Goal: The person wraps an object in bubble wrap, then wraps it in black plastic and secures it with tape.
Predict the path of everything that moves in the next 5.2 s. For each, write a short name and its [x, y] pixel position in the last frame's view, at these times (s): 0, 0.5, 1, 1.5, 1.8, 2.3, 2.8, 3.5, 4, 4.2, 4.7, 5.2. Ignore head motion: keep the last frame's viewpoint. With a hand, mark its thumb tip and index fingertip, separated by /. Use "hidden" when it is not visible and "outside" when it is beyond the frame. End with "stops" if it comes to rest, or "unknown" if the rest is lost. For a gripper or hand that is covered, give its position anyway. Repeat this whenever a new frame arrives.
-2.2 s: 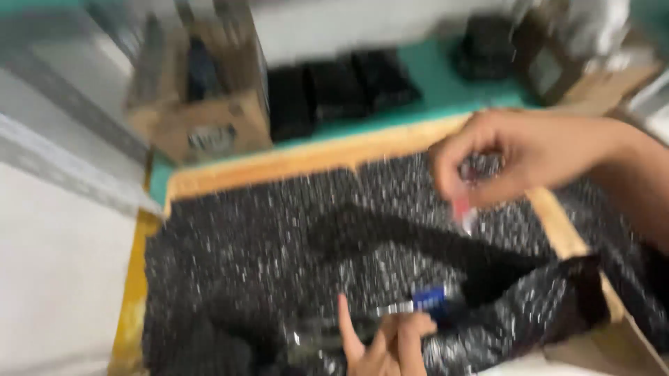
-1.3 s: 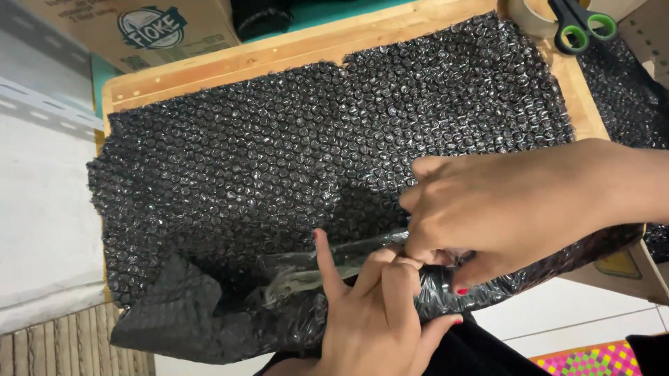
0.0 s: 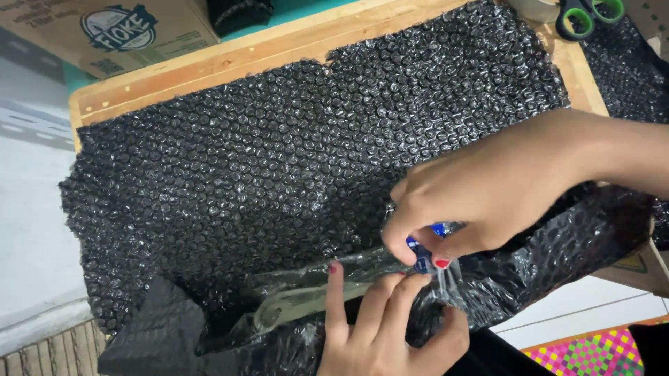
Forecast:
black bubble wrap sheet: [324, 198] [327, 199] [323, 197] [324, 195] [323, 196] [327, 203] [328, 203] [319, 198] [321, 188] [320, 188] [326, 183] [313, 184]
clear bagged item with blue label: [350, 280] [347, 285] [349, 285] [341, 290] [340, 291] [340, 293] hidden hidden hidden hidden hidden hidden
small clear tape piece: [445, 278] [440, 278] [435, 281] [439, 287] [442, 295] hidden hidden hidden hidden hidden hidden hidden
left hand: [437, 312]/[453, 310] [441, 313]/[453, 320] [443, 305]/[438, 302] [432, 307]/[447, 306] [432, 305]/[449, 313] [456, 320]/[451, 304] [460, 348]/[409, 236] [201, 278]/[222, 227] [194, 256]/[198, 254] [174, 247]/[163, 231] [218, 250]/[189, 197] [308, 316]/[274, 202]
right hand: [441, 265]/[428, 272] [429, 271]/[413, 246] [431, 279]/[415, 245] [431, 286]/[416, 250] [436, 285]/[401, 242] [429, 286]/[413, 241] [453, 319]/[393, 227] [399, 225]/[364, 204] [378, 202]/[349, 196] [380, 196]/[352, 188] [388, 191]/[359, 181] [388, 256]/[334, 178]

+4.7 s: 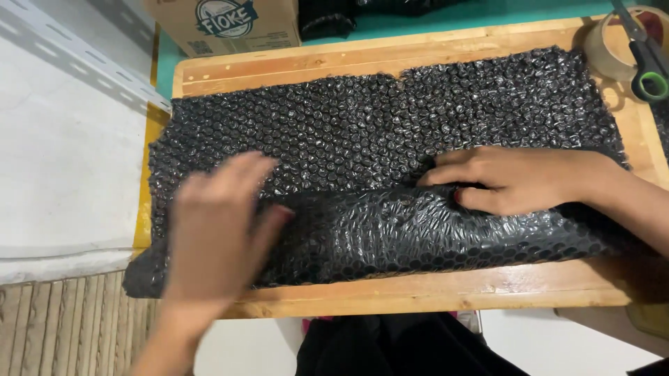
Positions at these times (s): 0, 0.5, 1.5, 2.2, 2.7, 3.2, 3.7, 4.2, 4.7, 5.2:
black bubble wrap sheet: [387, 180] [383, 175] [382, 182] [382, 184] [389, 210] [394, 242] [389, 242] [387, 248] [388, 246] [387, 212]
left hand: [288, 218]/[276, 166] [355, 296]/[345, 185] [257, 189]/[237, 158] [333, 144]/[328, 102] [262, 176]/[279, 180] [299, 258]/[344, 233] [302, 263]/[349, 246] [321, 271]/[352, 256] [323, 271]/[350, 256] [358, 240]/[362, 227]
right hand: [451, 193]/[419, 183] [447, 250]/[412, 170] [427, 139]/[418, 67] [441, 110]/[439, 80] [529, 167]/[505, 136] [506, 264]/[493, 228] [445, 238]/[413, 211] [448, 243]/[416, 224] [449, 241]/[417, 224] [457, 246]/[412, 188]

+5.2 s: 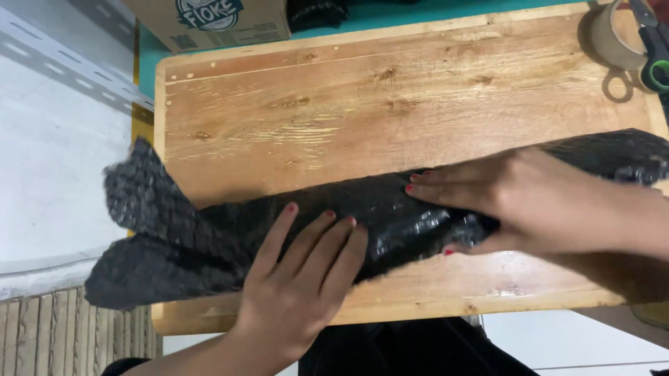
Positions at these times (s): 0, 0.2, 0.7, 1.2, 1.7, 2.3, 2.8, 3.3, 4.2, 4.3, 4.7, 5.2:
black bubble wrap sheet: [387, 219] [385, 203] [386, 183] [386, 180] [386, 164] [369, 176] [370, 177] [375, 179] [382, 172] [382, 172] [381, 175] [371, 169]
left hand: [358, 253]/[362, 240] [346, 239]/[356, 189] [366, 202]/[360, 159] [368, 185]/[364, 160] [353, 167]/[365, 158] [333, 209]/[320, 219] [337, 198]/[350, 162] [343, 203]/[344, 180] [369, 179]/[371, 161] [368, 179]/[368, 165] [341, 189]/[373, 155] [341, 189]/[342, 170]
right hand: [461, 254]/[413, 194] [445, 224]/[408, 160] [414, 181]/[413, 157] [421, 175]/[428, 153] [446, 182]/[434, 112] [410, 191]/[390, 151] [406, 203]/[406, 155] [423, 176]/[392, 139] [403, 166]/[404, 162] [402, 165]/[405, 162] [404, 189]/[389, 137] [408, 161]/[393, 142]

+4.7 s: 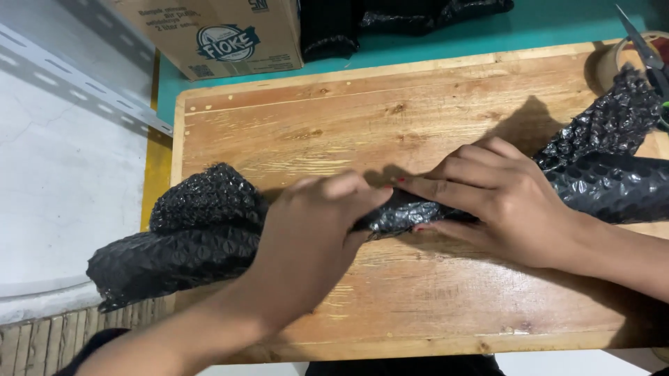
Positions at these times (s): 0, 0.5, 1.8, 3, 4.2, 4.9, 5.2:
black bubble wrap sheet: [395, 212] [386, 208] [372, 217] [371, 210] [398, 205] [361, 227] [366, 226]
small clear tape piece: hidden hidden hidden hidden outside [353, 225] [394, 244]
left hand: [357, 228]/[388, 196] [359, 233]/[360, 214] [51, 337]/outside [350, 244]/[344, 236] [339, 228]/[336, 229] [326, 245]/[314, 246] [331, 243]/[323, 239]
right hand: [419, 229]/[404, 180] [424, 206]/[409, 187] [418, 210]/[415, 198] outside outside [365, 234]/[385, 230] [399, 249]/[404, 271]

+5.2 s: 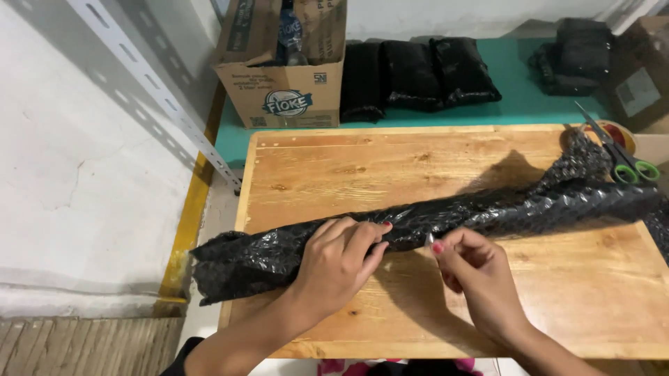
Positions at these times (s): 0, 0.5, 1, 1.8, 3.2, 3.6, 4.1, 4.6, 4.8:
black bubble wrap sheet: [413, 225] [420, 227] [425, 231] [416, 227] [429, 215] [435, 217] [437, 215] [437, 224] [448, 222]
small clear tape piece: [431, 242] [400, 234] [403, 227] [397, 225] hidden hidden hidden hidden hidden
left hand: [383, 240]/[382, 231] [384, 248]/[383, 246] [394, 255]/[392, 249] [388, 252]/[398, 228] [396, 244]/[399, 214] [404, 237]/[397, 218] [410, 261]/[391, 214] [391, 248]/[383, 204] [443, 270]/[440, 187]
right hand: [435, 246]/[439, 264] [404, 232]/[404, 251] [401, 229]/[404, 248] [399, 224]/[402, 248] [401, 242]/[424, 253] [420, 267]/[432, 268] [483, 236]/[473, 172] [480, 243]/[478, 197] [503, 241]/[500, 199]

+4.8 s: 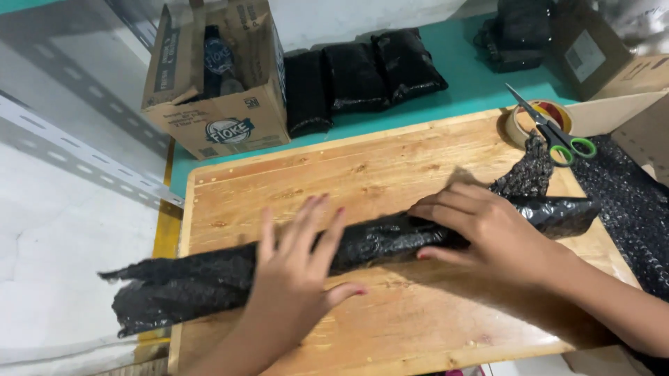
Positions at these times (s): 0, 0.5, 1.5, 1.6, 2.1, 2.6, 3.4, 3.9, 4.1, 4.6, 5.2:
black bubble wrap sheet: [361, 245] [369, 240] [376, 241] [374, 241] [358, 245] [363, 233] [338, 242] [338, 255] [338, 259] [345, 274] [330, 287]
small clear tape piece: hidden hidden hidden hidden hidden hidden outside [479, 293] [436, 278] [412, 279] [414, 272]
left hand: [368, 292]/[344, 211] [397, 250]/[390, 219] [394, 232]/[395, 213] [393, 233]/[400, 216] [399, 269]/[402, 241] [395, 236]/[391, 240] [383, 276]/[396, 238] [387, 288]/[402, 261] [376, 289]/[404, 270] [386, 291]/[398, 288] [382, 303]/[405, 286]
right hand: [416, 257]/[409, 214] [421, 245]/[410, 220] [414, 245]/[410, 223] [412, 243]/[412, 224] [419, 240]/[420, 241] outside outside [469, 287]/[476, 306] [437, 275]/[439, 298] [420, 263]/[416, 289] [422, 263]/[430, 307]

